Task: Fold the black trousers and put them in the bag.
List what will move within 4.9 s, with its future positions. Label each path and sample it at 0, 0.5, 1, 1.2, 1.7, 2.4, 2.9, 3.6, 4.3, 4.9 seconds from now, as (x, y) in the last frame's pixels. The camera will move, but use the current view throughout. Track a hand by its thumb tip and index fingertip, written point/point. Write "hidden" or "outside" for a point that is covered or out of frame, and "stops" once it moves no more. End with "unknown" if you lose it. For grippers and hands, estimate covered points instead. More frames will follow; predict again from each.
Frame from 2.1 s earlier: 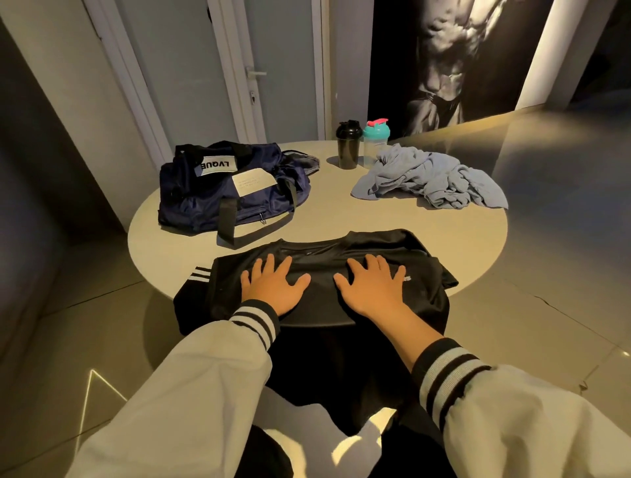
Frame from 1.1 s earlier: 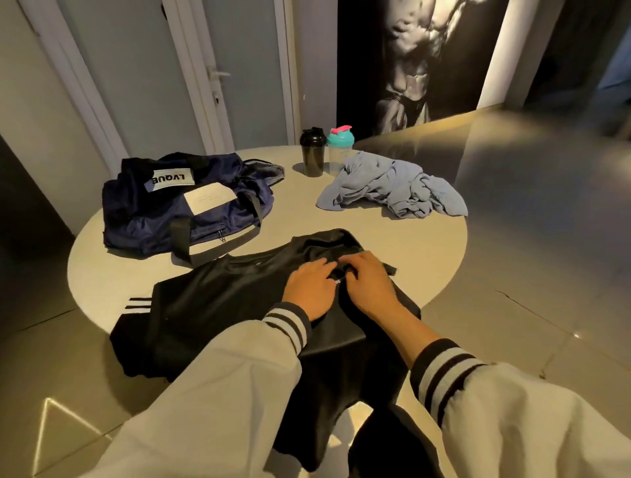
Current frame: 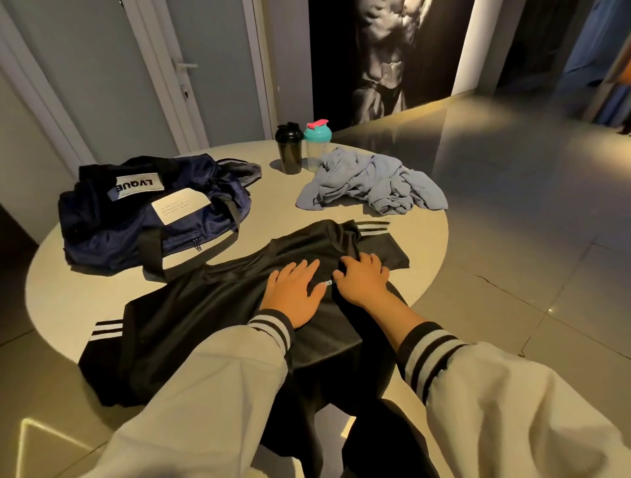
black T-shirt with white stripes: (301, 330) (304, 326) (298, 327) (300, 328) (301, 329) (302, 327) (302, 324) (295, 328) (286, 346) (318, 316)
left hand: (321, 281)/(315, 259) (333, 284)/(324, 262) (309, 265)/(307, 241) (306, 275)/(309, 241) (323, 275)/(325, 281) (316, 266)/(322, 255) (307, 276)/(297, 259) (268, 268)/(269, 255) (220, 295)/(189, 285) (236, 297)/(227, 282)
right hand: (339, 271)/(346, 257) (365, 266)/(378, 254) (331, 275)/(328, 267) (332, 280)/(326, 264) (339, 285)/(332, 272) (325, 280)/(324, 266) (323, 272)/(322, 256) (278, 276)/(276, 264) (241, 300)/(246, 281) (263, 289)/(265, 277)

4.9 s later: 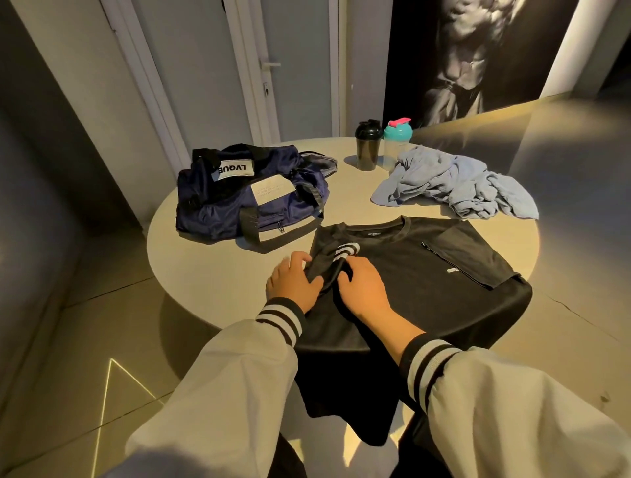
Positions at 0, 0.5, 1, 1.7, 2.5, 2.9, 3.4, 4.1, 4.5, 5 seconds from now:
black T-shirt with white stripes: (394, 306) (398, 305) (398, 303) (395, 304) (401, 299) (388, 309) (388, 302) (390, 299) (392, 293) (386, 203)
left hand: (319, 276)/(311, 262) (287, 253)/(290, 249) (319, 291)/(333, 289) (324, 275)/(316, 254) (335, 276)/(327, 259) (362, 271)/(357, 252) (356, 253)/(361, 239) (354, 240)/(345, 226) (353, 223)/(351, 218) (352, 132)/(364, 122)
right hand: (344, 272)/(345, 263) (338, 264)/(344, 241) (338, 263)/(339, 247) (342, 280)/(334, 269) (363, 265)/(367, 255) (386, 271)/(380, 257) (413, 259)/(401, 253) (422, 236)/(422, 213) (408, 228)/(393, 219) (398, 126)/(383, 117)

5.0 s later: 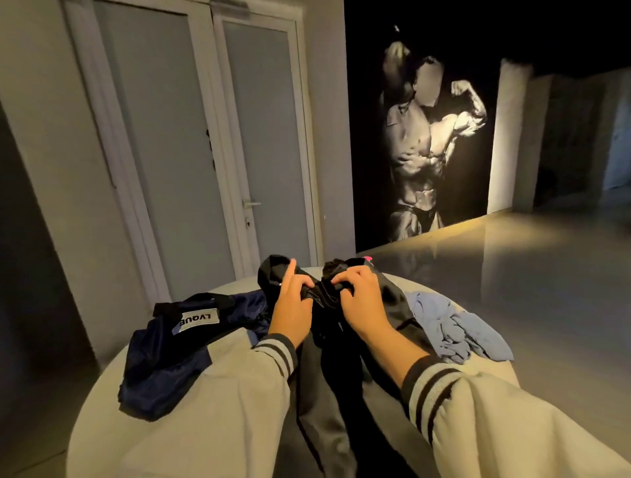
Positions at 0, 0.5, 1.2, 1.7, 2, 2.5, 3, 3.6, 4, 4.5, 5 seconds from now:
black T-shirt with white stripes: (345, 375) outside outside (325, 451) (329, 453) (329, 455) (328, 451) (329, 457) (331, 457) (337, 460) (337, 457)
left hand: (305, 299)/(315, 291) (306, 470)/(308, 470) outside outside/(270, 459) outside outside outside/(340, 466) outside outside outside/(409, 476) outside/(416, 477)
right hand: (349, 290)/(333, 283) (413, 445)/(399, 449) outside outside/(347, 455) outside/(368, 444) outside/(366, 469) (393, 472)/(413, 427) outside/(397, 477) outside/(412, 468) outside/(453, 455) outside/(479, 457)

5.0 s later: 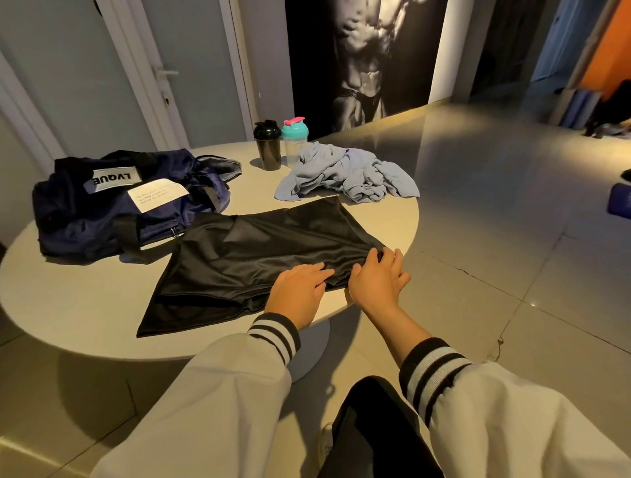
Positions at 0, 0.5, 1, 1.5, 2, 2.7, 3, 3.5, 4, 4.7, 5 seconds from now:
black T-shirt with white stripes: (266, 258) (265, 259) (264, 258) (265, 260) (276, 257) (281, 253) (278, 256) (276, 258) (278, 258) (290, 264) (294, 262)
left hand: (323, 277)/(329, 262) (326, 278)/(329, 264) (328, 278)/(330, 265) (328, 279)/(333, 264) (323, 284)/(325, 266) (197, 287)/(198, 277) (187, 291)/(188, 274) (170, 290)/(189, 282) (199, 297)/(207, 285) (184, 267)/(183, 258) (190, 253)/(192, 241)
right hand: (361, 262)/(377, 246) (358, 261)/(360, 255) (363, 258)/(360, 247) (343, 262)/(344, 254) (339, 280)/(332, 262) (226, 295)/(222, 283) (239, 297)/(218, 294) (225, 300)/(217, 299) (234, 294)/(237, 300) (220, 291)/(222, 264) (213, 260)/(221, 246)

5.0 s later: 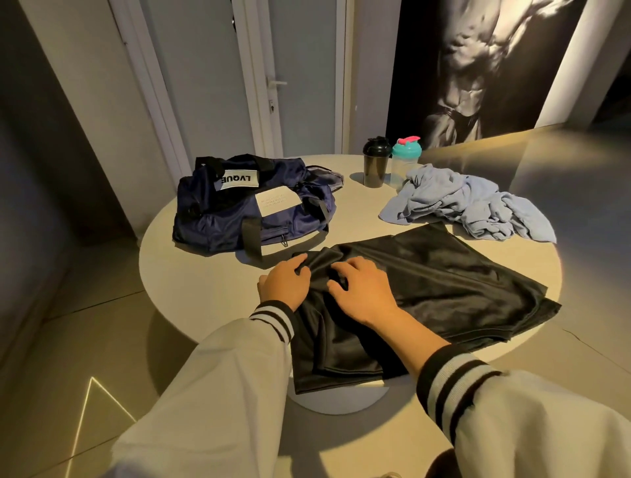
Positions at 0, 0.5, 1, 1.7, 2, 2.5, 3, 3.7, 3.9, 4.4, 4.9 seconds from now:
black T-shirt with white stripes: (412, 298) (413, 302) (419, 300) (423, 304) (424, 308) (423, 308) (415, 303) (385, 301) (383, 304) stops
left hand: (304, 266)/(304, 253) (300, 270)/(293, 250) (300, 269)/(289, 253) (302, 264)/(305, 265) (307, 270)/(301, 254) (307, 275)/(312, 269) (304, 307)/(306, 297) (263, 332)/(267, 306) (294, 325)/(293, 307) (259, 314)/(259, 290) (309, 329)/(308, 305)
right hand: (329, 279)/(334, 264) (313, 282)/(327, 261) (321, 263)/(327, 247) (313, 281)/(321, 260) (314, 282)/(334, 258) (317, 285)/(325, 268) (322, 321)/(327, 302) (337, 333)/(337, 325) (350, 333)/(347, 327) (330, 336)/(326, 322) (326, 338)/(326, 320)

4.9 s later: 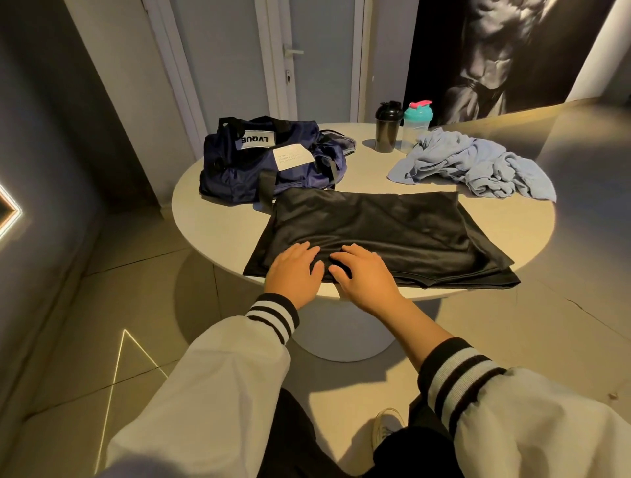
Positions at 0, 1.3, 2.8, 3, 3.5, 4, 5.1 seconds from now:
black T-shirt with white stripes: (380, 237) (366, 239) (385, 243) (379, 241) (356, 233) stops
left hand: (319, 258)/(318, 241) (464, 267)/(460, 261) (456, 268)/(446, 249) (455, 254)/(451, 241) (306, 220)/(307, 211) (332, 252)/(322, 238) (324, 254)/(322, 238)
right hand: (333, 264)/(333, 253) (480, 271)/(474, 254) (502, 254)/(490, 241) (480, 245)/(469, 233) (348, 219)/(334, 209) (353, 254)/(352, 244) (362, 265)/(363, 245)

